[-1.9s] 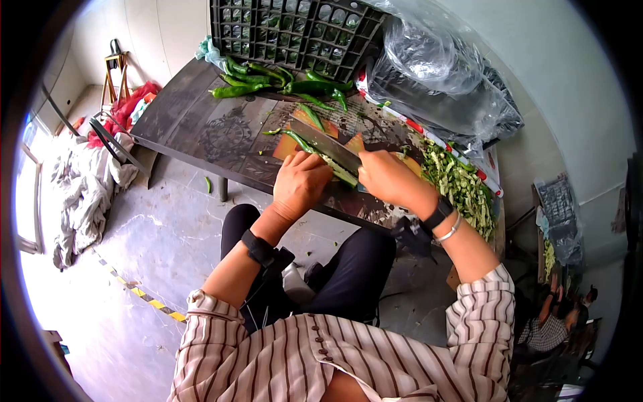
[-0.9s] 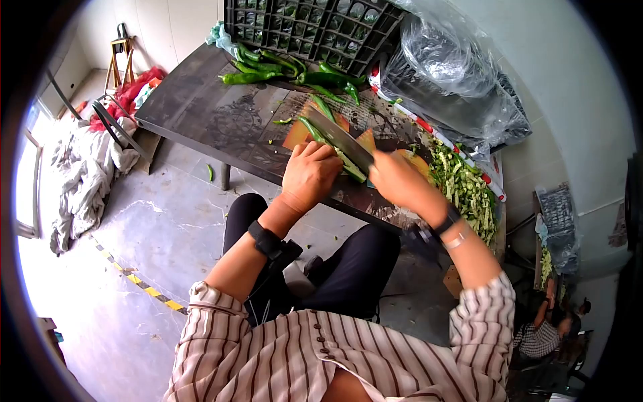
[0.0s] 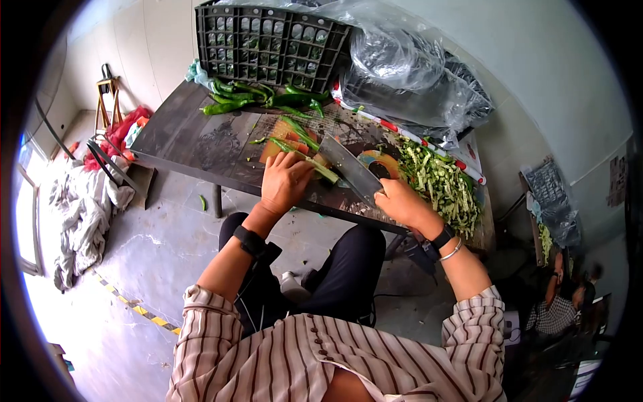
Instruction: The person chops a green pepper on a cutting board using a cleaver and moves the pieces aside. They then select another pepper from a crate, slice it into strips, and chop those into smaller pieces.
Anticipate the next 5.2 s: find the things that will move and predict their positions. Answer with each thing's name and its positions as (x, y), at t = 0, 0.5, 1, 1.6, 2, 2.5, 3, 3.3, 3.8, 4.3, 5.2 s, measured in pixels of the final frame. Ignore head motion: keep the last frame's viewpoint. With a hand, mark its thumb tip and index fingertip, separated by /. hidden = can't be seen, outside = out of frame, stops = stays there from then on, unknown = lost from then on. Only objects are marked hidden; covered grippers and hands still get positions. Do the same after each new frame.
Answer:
steel cleaver with wooden handle: (353, 172) (360, 174) (359, 208) (359, 210) (376, 189) (392, 162) (359, 145) (369, 146) (417, 150) (418, 158) (420, 172)
split green pepper: (304, 160) (311, 165) (309, 166) (304, 163) (315, 173) (343, 188) (343, 188) (344, 187) (355, 186) (339, 182) (320, 161)
left hand: (311, 171)/(311, 165) (307, 160)/(312, 155) (307, 161)/(310, 159) (293, 153)/(300, 147) (303, 175)/(303, 170) (344, 194)/(346, 182) (342, 193)/(341, 183) (342, 190)/(341, 181) (341, 192)/(341, 183) (324, 184)/(326, 176) (315, 151)/(323, 140)
right hand: (377, 192)/(382, 192) (375, 202)/(376, 205) (375, 236)/(377, 240) (373, 238)/(373, 239) (382, 223)/(384, 227) (386, 194)/(384, 196) (361, 182)/(367, 185) (370, 180)/(376, 183) (413, 179)/(414, 178) (412, 182)/(412, 183) (410, 197)/(410, 196)

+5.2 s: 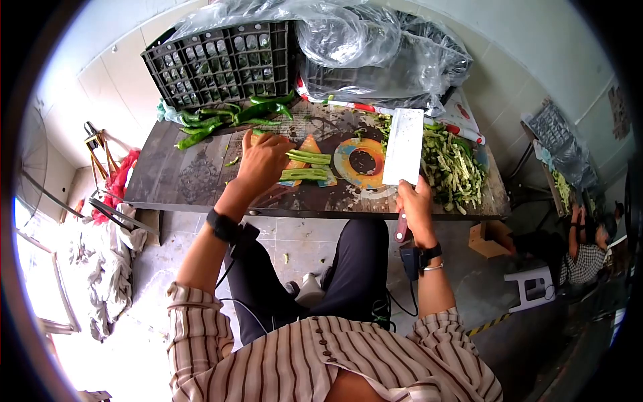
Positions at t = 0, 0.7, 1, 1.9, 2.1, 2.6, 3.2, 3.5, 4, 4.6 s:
split green pepper: (294, 166) (288, 172) (295, 175) (300, 172) (300, 173) (288, 174) (283, 176) (294, 171) stops
left hand: (286, 157)/(292, 144) (272, 174)/(280, 160) (284, 181)/(289, 165) (296, 176)/(299, 162) (296, 178)/(299, 163) (285, 182)/(285, 158) (282, 189)/(277, 160) (283, 185)/(293, 160) (280, 176)/(285, 165) (284, 172)/(289, 153)

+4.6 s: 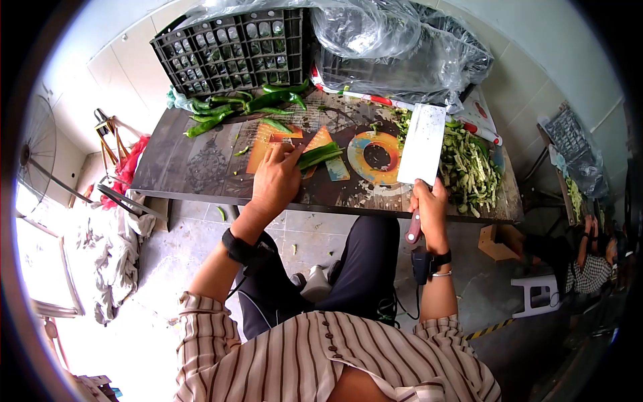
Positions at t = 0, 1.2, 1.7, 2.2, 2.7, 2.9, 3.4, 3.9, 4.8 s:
split green pepper: (306, 160) (292, 169) (288, 164) (282, 159) (283, 159) (285, 159) (289, 158) (286, 153) (286, 160)
left hand: (296, 164)/(302, 145) (297, 177)/(308, 160) (297, 179)/(302, 152) (273, 175)/(274, 150) (277, 174)/(275, 152) (277, 173)/(277, 152) (278, 171)/(280, 153) (287, 164)/(281, 144) (276, 164)/(281, 150)

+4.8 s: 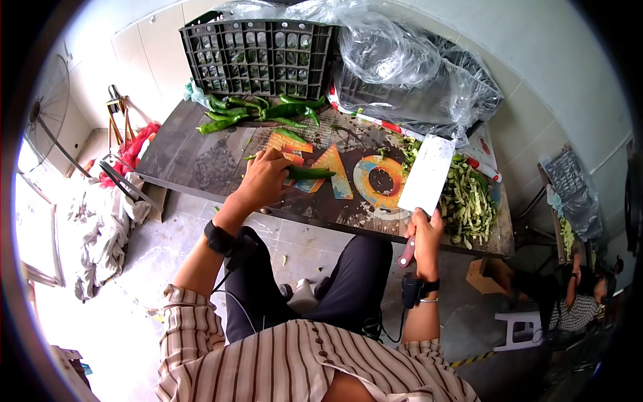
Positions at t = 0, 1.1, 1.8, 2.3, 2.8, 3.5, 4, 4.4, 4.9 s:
steel cleaver with wooden handle: (427, 177) (426, 178) (427, 178) (427, 179) (426, 179) (427, 178) (426, 178) (425, 178) (406, 166)
split green pepper: (294, 172) (290, 174) (287, 174) (288, 180) (288, 181) (288, 180) (288, 180) (284, 178) (282, 180)
left hand: (284, 174)/(291, 161) (311, 177)/(311, 162) (306, 177)/(308, 158) (313, 183)/(314, 168) (317, 183)/(315, 168) (292, 185)/(297, 165) (296, 186)/(300, 167) (296, 183)/(299, 162) (305, 179)/(308, 171)

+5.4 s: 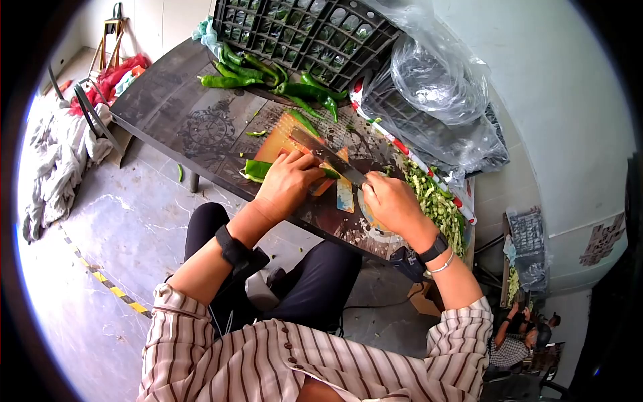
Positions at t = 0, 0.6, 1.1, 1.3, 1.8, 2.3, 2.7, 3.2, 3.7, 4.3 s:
steel cleaver with wooden handle: (332, 158) (325, 159) (324, 157) (323, 157) (329, 144) (326, 157) (316, 141) (317, 151) stops
left hand: (311, 180)/(322, 171) (314, 180)/(324, 172) (314, 180)/(322, 171) (312, 180)/(321, 171) (312, 176)/(321, 168) (311, 180)/(320, 171) (312, 177)/(321, 169) (315, 180)/(319, 174) (309, 176)/(320, 168) (302, 174)/(305, 164)
right hand: (365, 184)/(370, 183) (360, 183)/(367, 180) (359, 181)/(365, 179) (357, 181)/(365, 182) (359, 169)/(366, 172) (357, 179)/(365, 180) (344, 162)/(349, 162) (349, 172)/(358, 174) (342, 168)/(350, 169) (347, 172)/(354, 174)

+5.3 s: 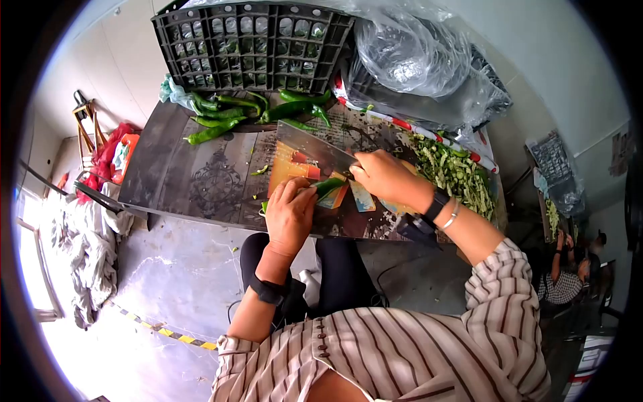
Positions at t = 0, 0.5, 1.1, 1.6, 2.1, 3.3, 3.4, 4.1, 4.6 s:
steel cleaver with wooden handle: (318, 150) (320, 162) (319, 146) (318, 163) (313, 146) (313, 151) (314, 162) (301, 160) (309, 167)
right hand: (353, 165)/(360, 165) (357, 177)/(368, 178) (353, 162)/(366, 163) (355, 175)/(366, 177) (342, 163)/(352, 163) (348, 166)/(359, 167) (353, 173)/(363, 173) (337, 173)/(346, 172) (346, 178)/(359, 176)

